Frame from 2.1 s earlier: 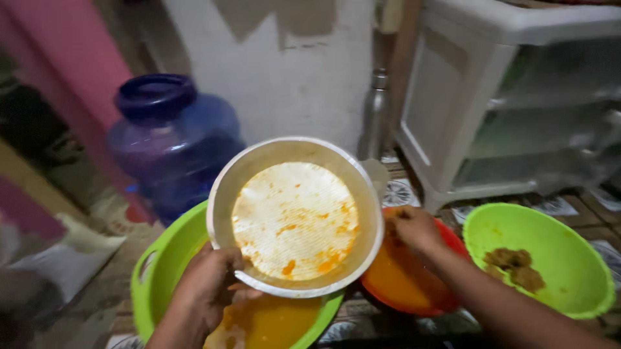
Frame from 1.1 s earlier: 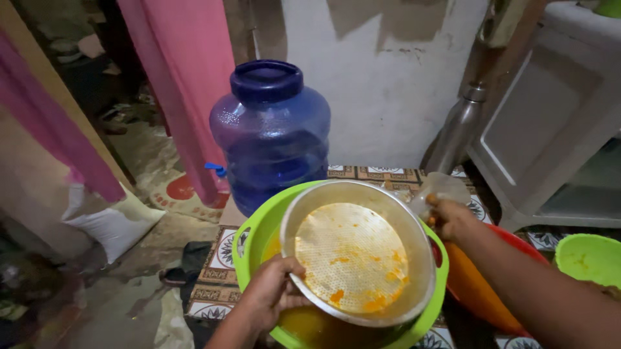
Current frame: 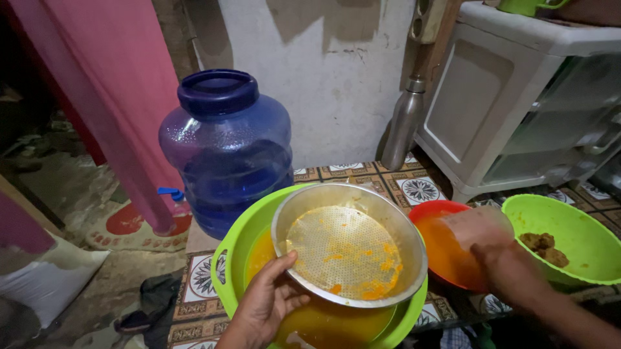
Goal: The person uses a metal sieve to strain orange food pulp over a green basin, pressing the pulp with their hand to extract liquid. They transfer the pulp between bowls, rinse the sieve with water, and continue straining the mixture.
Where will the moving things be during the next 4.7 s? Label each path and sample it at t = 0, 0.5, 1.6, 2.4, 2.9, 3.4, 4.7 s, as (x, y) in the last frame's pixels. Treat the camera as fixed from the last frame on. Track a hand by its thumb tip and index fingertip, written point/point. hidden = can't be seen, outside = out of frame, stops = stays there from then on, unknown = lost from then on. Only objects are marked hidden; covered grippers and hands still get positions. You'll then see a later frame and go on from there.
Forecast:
clear plastic measuring cup: (477, 229) (461, 238) (457, 203) (426, 202) (420, 202) (418, 201) (424, 189)
right hand: (484, 261)/(478, 255) (463, 260)/(468, 255) (498, 207)/(491, 208) (458, 208)/(459, 203) (442, 207)/(448, 202) (432, 211)/(439, 205) (449, 212)/(450, 204)

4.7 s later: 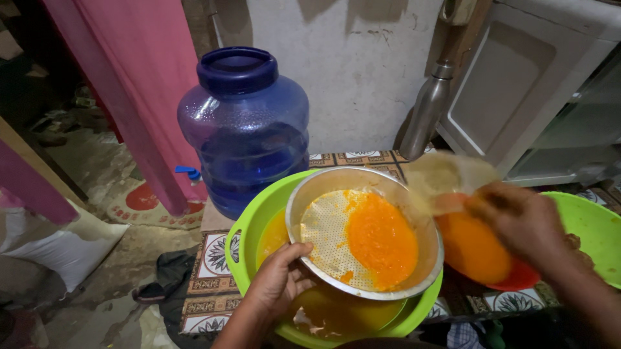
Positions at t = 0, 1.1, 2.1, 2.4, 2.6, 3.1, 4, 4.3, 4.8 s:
clear plastic measuring cup: (449, 182) (485, 231) (489, 228) (491, 187) (472, 182) (443, 194) (440, 200) (444, 199) (442, 191)
right hand: (476, 207)/(477, 199) (486, 256)/(483, 247) (526, 233)/(515, 229) (537, 193)/(529, 194) (520, 191)/(517, 189) (481, 205)/(480, 199) (459, 213)/(466, 205) (458, 214)/(463, 206) (452, 217)/(457, 209)

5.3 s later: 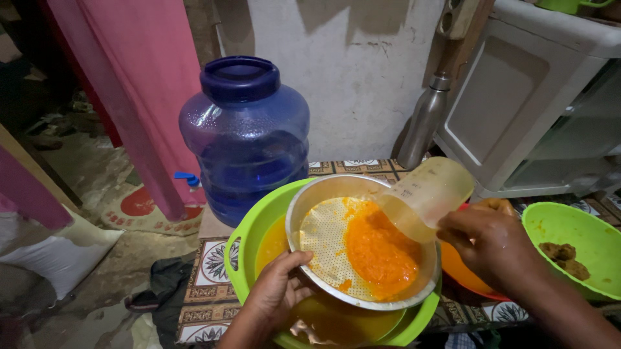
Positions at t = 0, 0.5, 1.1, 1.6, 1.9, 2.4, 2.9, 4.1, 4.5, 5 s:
clear plastic measuring cup: (427, 198) (483, 215) (477, 248) (475, 250) (470, 244) (479, 211) (450, 208) (440, 200) (486, 229) (478, 247)
right hand: (438, 233)/(445, 225) (503, 225)/(505, 218) (480, 262)/(478, 255) (473, 261)/(476, 257) (494, 251)/(491, 251) (515, 219)/(509, 218) (469, 227)/(477, 219) (471, 221)/(470, 214) (501, 239)/(505, 234) (478, 264)/(477, 257)

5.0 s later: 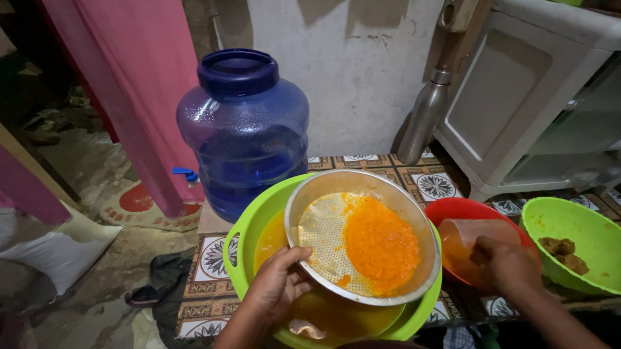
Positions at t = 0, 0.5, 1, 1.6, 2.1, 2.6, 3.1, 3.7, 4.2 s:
clear plastic measuring cup: (476, 242) (474, 244) (470, 220) (446, 197) (427, 195) (419, 199) (538, 185) (580, 243) (564, 242)
right hand: (477, 259)/(476, 252) (475, 257)/(475, 253) (502, 226)/(496, 226) (458, 219)/(468, 211) (440, 233)/(443, 228) (433, 240)/(438, 232) (570, 204)/(565, 204) (579, 236)/(584, 253) (394, 277)/(380, 227)

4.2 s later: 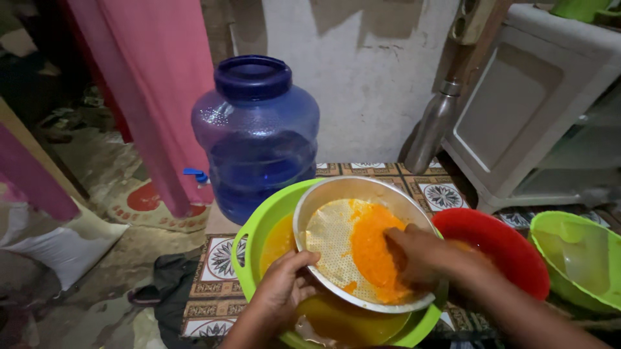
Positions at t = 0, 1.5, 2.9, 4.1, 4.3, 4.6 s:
right hand: (400, 286)/(386, 234) (343, 277)/(337, 263) (372, 205)/(366, 214) (368, 219)/(365, 209) (369, 203)/(368, 192) (371, 208)/(369, 204)

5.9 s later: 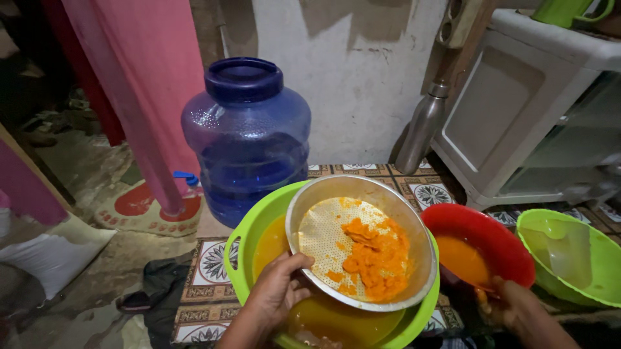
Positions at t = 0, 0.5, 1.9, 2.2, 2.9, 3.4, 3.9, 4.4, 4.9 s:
red plastic bowl: (477, 248) (479, 207) (421, 174) (414, 175) (394, 180) (466, 169) (469, 231) (470, 247) (470, 247)
right hand: (490, 274)/(480, 278) (486, 236)/(482, 238) (459, 191)/(462, 190) (455, 191)/(460, 186) (456, 204)/(453, 164) (487, 205)/(481, 207) (486, 253)/(476, 254) (501, 244)/(507, 244) (332, 269)/(335, 231)

